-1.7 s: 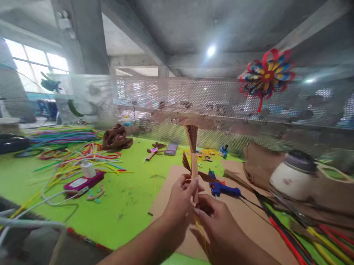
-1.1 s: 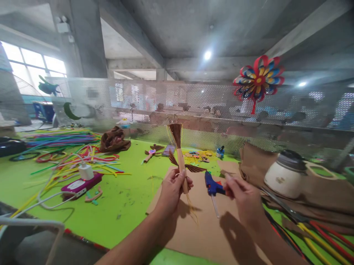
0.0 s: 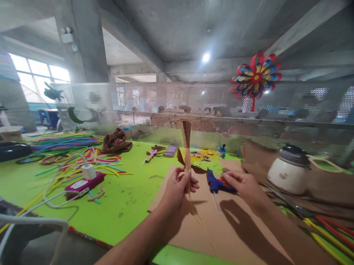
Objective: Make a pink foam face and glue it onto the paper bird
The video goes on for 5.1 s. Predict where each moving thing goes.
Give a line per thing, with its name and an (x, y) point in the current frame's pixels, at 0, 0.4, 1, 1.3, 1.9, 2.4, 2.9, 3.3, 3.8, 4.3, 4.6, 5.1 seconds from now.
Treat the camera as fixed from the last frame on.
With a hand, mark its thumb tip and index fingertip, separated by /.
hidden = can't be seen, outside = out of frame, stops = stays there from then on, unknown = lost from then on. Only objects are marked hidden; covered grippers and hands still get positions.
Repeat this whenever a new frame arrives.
brown paper bird: (188, 160) (189, 162) (187, 163) (188, 160) (193, 162) (195, 163) (195, 163) (195, 163) (195, 163) (193, 162) (196, 167) (195, 168)
blue hot glue gun: (216, 184) (212, 182) (214, 182) (225, 173) (222, 176) (221, 176) (222, 176) (222, 176) (223, 176) (223, 175) (221, 176) (221, 178)
left hand: (190, 171)/(194, 173) (189, 172)/(190, 172) (189, 171)/(191, 171) (189, 171)/(192, 173) (193, 173)/(197, 183) (195, 176)/(198, 185) stops
right hand: (223, 174)/(223, 179) (215, 181)/(215, 184) (216, 186)/(215, 180) (223, 177)/(221, 172) (224, 181)/(219, 190) (222, 181)/(219, 191) (222, 180)/(222, 193) (222, 180)/(221, 192) (222, 180)/(223, 194) (222, 180)/(220, 191) (219, 182)/(217, 190) (219, 185)/(217, 190)

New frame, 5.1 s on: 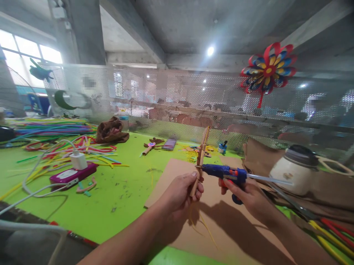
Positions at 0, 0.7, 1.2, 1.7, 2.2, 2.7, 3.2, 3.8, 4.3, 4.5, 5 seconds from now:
brown paper bird: (199, 163) (199, 163) (198, 163) (197, 163) (196, 162) (192, 158) (200, 162) (216, 175) (210, 173) (209, 173) (209, 170)
blue hot glue gun: (228, 175) (228, 176) (227, 178) (230, 176) (235, 168) (218, 175) (222, 175) (226, 172) stops
left hand: (198, 173)/(202, 181) (197, 173)/(202, 180) (195, 171)/(201, 179) (195, 170)/(200, 177) (196, 169)/(201, 175) (191, 164)/(197, 168) (200, 171)/(204, 176) (216, 186)/(213, 195) (212, 184)/(210, 189) (212, 183)/(210, 188) (214, 184)/(212, 189)
right hand: (226, 183)/(221, 187) (225, 184)/(222, 186) (225, 186)/(222, 184) (229, 185)/(227, 189) (230, 174)/(229, 177) (218, 179)/(217, 171) (224, 170)/(223, 164) (224, 177)/(220, 172) (221, 185)/(213, 181) (217, 189)/(209, 182) (216, 190)/(211, 176)

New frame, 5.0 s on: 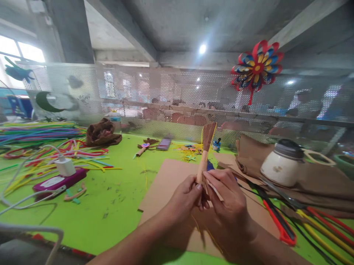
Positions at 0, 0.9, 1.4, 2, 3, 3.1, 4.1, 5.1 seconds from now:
brown paper bird: (202, 169) (201, 166) (200, 166) (200, 165) (201, 165) (201, 165) (198, 162) (193, 159)
left hand: (206, 182)/(206, 188) (204, 182)/(205, 186) (204, 183)/(204, 186) (206, 182)/(204, 187) (207, 183)/(205, 187) (207, 183)/(205, 186) (200, 181)/(204, 182) (191, 168)/(202, 172)
right hand: (210, 188)/(203, 175) (209, 193)/(202, 173) (208, 193)/(202, 175) (208, 193)/(201, 174) (208, 194)/(201, 175) (209, 194)/(202, 175) (208, 183)/(203, 185) (226, 166)/(222, 177)

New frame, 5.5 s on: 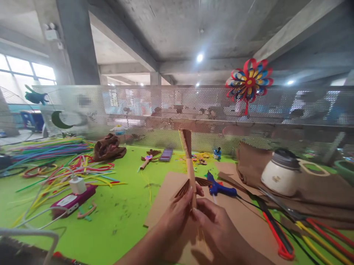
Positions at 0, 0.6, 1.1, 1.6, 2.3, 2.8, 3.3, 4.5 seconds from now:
brown paper bird: (191, 175) (196, 181) (195, 182) (197, 181) (194, 180) (196, 181) (213, 195) (211, 198)
left hand: (191, 188)/(200, 190) (191, 185)/(199, 184) (187, 181)/(196, 184) (202, 197)/(204, 195) (200, 193)/(203, 198) (204, 198)/(203, 204) (216, 218)/(218, 222) (215, 213)/(217, 216)
right hand: (195, 210)/(189, 208) (199, 208)/(196, 212) (198, 210)/(195, 212) (198, 207)/(196, 211) (208, 193)/(206, 204) (228, 177)/(219, 189) (218, 176)/(213, 177) (211, 182)/(207, 182)

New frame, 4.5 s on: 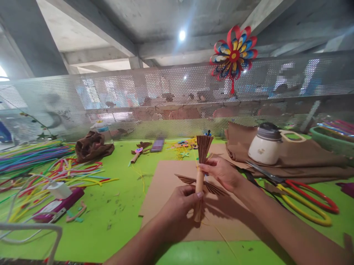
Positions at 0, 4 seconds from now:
brown paper bird: (200, 181) (140, 180)
left hand: (204, 194)/(206, 196) (189, 184)/(186, 183)
right hand: (199, 165)/(195, 166) (257, 157)/(256, 155)

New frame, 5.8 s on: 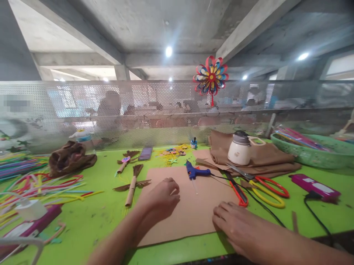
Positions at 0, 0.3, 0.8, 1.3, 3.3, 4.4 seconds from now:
tan paper sheet: (189, 201) (189, 201) (187, 195) (184, 185) (189, 189) hidden
left hand: (179, 196)/(178, 191) (178, 193)/(177, 189) (177, 188)/(177, 185) (150, 185)/(161, 180) (173, 217)/(172, 209) unknown

